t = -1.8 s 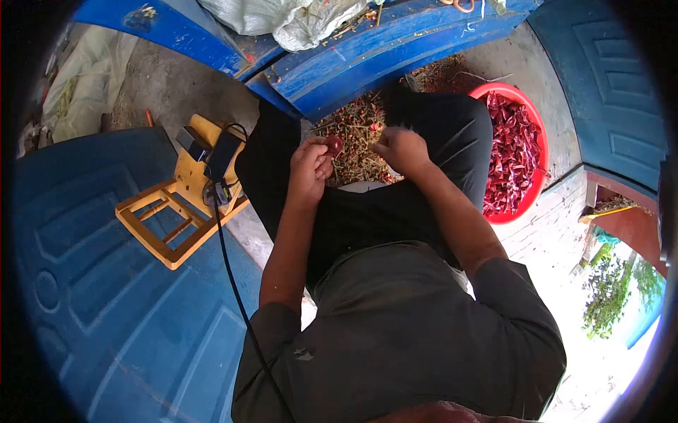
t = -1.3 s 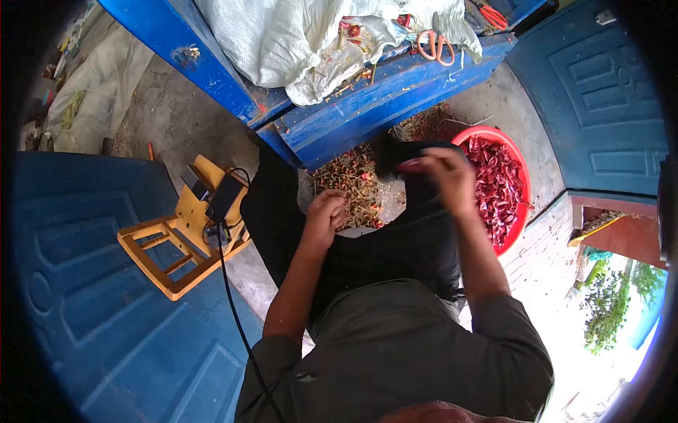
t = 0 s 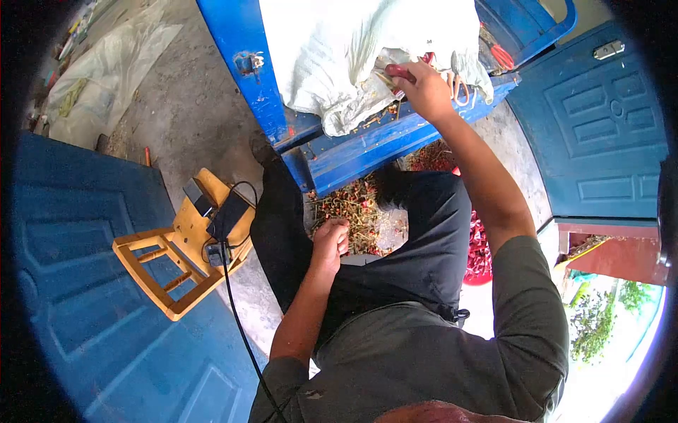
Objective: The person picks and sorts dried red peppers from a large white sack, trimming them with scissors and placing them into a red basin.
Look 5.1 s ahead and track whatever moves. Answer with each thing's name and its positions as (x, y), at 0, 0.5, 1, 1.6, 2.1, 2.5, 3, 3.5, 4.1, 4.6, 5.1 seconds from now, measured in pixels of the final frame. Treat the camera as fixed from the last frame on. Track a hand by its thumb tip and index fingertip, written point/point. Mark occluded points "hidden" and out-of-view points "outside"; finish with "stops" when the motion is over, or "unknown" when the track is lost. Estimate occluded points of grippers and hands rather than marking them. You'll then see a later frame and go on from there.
white woven sack: (350, 48) (350, 48) (350, 48) (339, 34) (334, 39) (349, 37) (356, 37) stops
dried red pepper: (398, 72) (422, 86) (504, 202) hidden hidden hidden hidden hidden hidden hidden hidden
dried red pepper: hidden hidden hidden hidden hidden hidden (384, 86) (401, 107) (349, 250) (354, 241) (349, 241)
right hand: (397, 81)/(397, 71) (415, 95)/(414, 82) (500, 202)/(508, 198) (372, 60)/(376, 42) (380, 77)/(378, 58) (373, 55)/(382, 51) (400, 87)/(413, 92) (409, 99)/(409, 97) (355, 260)/(350, 248) (355, 238)/(359, 230) (357, 232)/(350, 231)

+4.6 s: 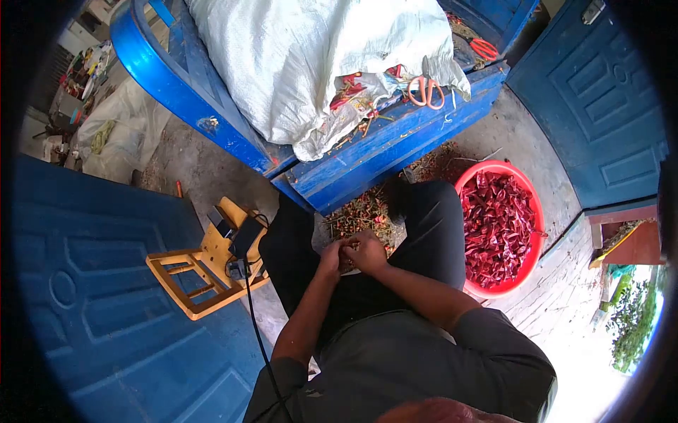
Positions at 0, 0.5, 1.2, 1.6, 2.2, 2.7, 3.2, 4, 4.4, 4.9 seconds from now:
dried red pepper: (347, 252) (342, 252) (347, 244) (347, 245) (360, 237) (364, 231) (365, 233) (350, 239) (365, 241) (507, 203)
left hand: (341, 241)/(349, 243) (339, 243)/(344, 243) (346, 246)/(349, 242) (347, 246)/(349, 244) (356, 241)/(363, 234) (359, 235)/(366, 230) (358, 237)/(364, 230) (345, 237)/(350, 236) (359, 245)/(363, 242) (356, 239)/(360, 237)
right hand: (347, 249)/(352, 241) (346, 242)/(342, 242) (354, 236)/(353, 239) (347, 241)/(348, 239) (367, 229)/(367, 234) (371, 224)/(376, 226) (375, 221)/(369, 226) (357, 239)/(358, 226) (375, 237)/(375, 233) (504, 203)/(512, 196)

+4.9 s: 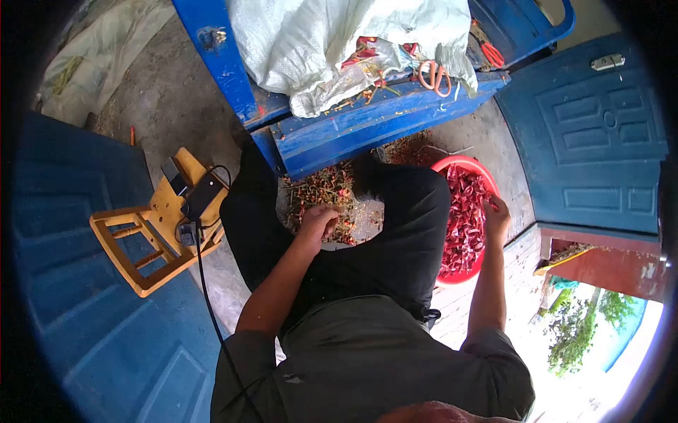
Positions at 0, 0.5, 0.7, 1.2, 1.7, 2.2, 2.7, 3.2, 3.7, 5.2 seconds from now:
dried red pepper: hidden hidden (345, 74) (367, 88) (371, 93) (368, 143) (316, 243) (324, 229) (320, 224) (338, 208)
left hand: (335, 213)/(339, 212) (319, 213)/(322, 212) (321, 213)/(324, 211) (323, 214)/(327, 213) (323, 212)/(326, 211) (322, 212)/(325, 211) (313, 207)/(321, 206) (320, 209)/(330, 210) (318, 213)/(324, 209) (331, 207)/(338, 203)
right hand: (486, 202)/(493, 197) (340, 68)/(343, 62) (356, 76)/(356, 70) (377, 88)/(372, 86) (367, 79)/(387, 71) (374, 126)/(375, 125) (321, 238)/(318, 229) (327, 222)/(329, 213) (331, 218)/(330, 210) (348, 191)/(350, 197)

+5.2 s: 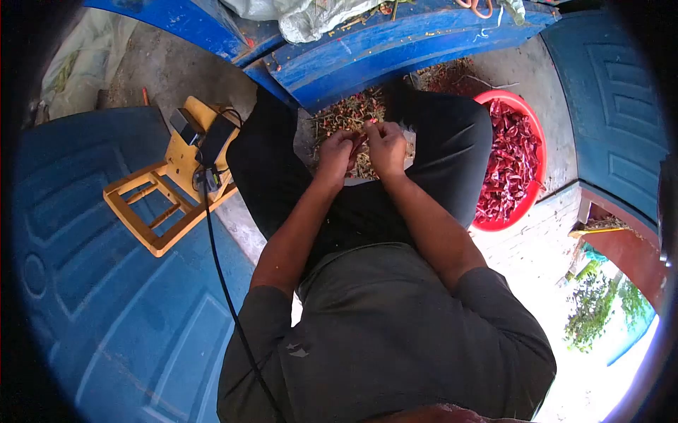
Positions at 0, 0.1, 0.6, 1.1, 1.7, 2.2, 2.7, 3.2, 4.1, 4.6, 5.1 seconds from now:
dried red pepper: (358, 143) (356, 146) (344, 149) (354, 150) hidden hidden hidden hidden hidden hidden hidden
dried red pepper: hidden hidden hidden hidden hidden hidden outside outside (427, 12) hidden hidden
left hand: (350, 142)/(359, 137) (350, 143)/(358, 137) (337, 148)/(344, 144) (347, 150)/(354, 146) (383, 139)/(391, 139) (359, 133)/(366, 129) (350, 140)/(356, 133) (351, 139)/(357, 137) (354, 143)/(360, 138) (360, 147)/(366, 142) (361, 147)/(368, 144)
right hand: (369, 123)/(373, 130) (369, 123)/(370, 132) (381, 135)/(385, 119) (353, 153)/(353, 144) (526, 127)/(535, 118) outside outside outside outside (491, 69)/(488, 75) (457, 17)/(461, 13)

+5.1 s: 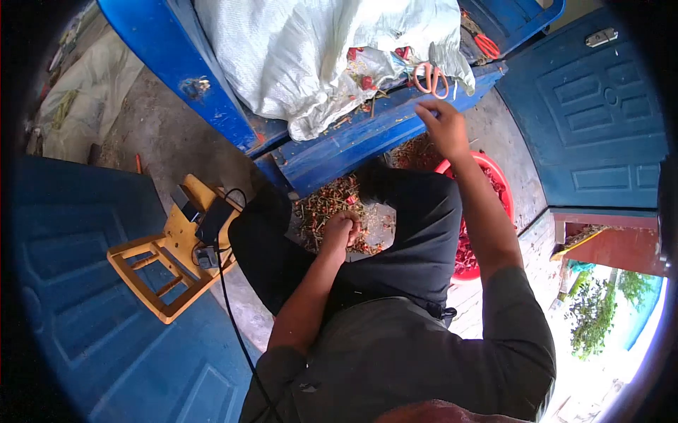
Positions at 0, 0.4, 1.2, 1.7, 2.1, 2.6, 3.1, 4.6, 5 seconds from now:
left hand: (351, 225)/(357, 222) (343, 221)/(343, 220) (352, 221)/(361, 224) (347, 225)/(351, 223) (350, 224)/(353, 220) stops
right hand: (421, 110)/(423, 104) (363, 83)/(363, 79) (366, 248)/(365, 236) (358, 229)/(360, 224) (362, 227)/(362, 220) (369, 222)/(371, 216) (367, 232)/(358, 220) (353, 230)/(360, 216) (357, 227)/(355, 217)

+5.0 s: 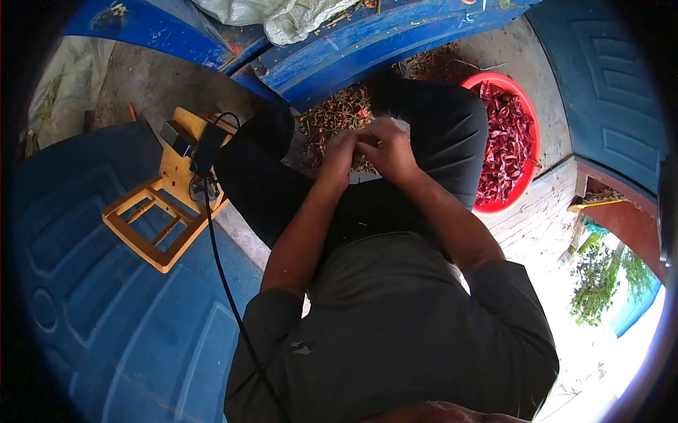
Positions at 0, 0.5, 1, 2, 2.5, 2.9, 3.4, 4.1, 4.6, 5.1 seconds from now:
pink-handled scissors: hidden hidden hidden hidden hidden hidden outside (411, 143) (395, 147) (393, 147)
right hand: (363, 145)/(360, 133) (363, 137)/(357, 125) (381, 144)/(376, 128) (362, 141)/(363, 132) (362, 137)/(364, 127) (363, 127)/(362, 123) outside (411, 155)/(409, 147) (395, 159)/(400, 146) (394, 156)/(399, 144)

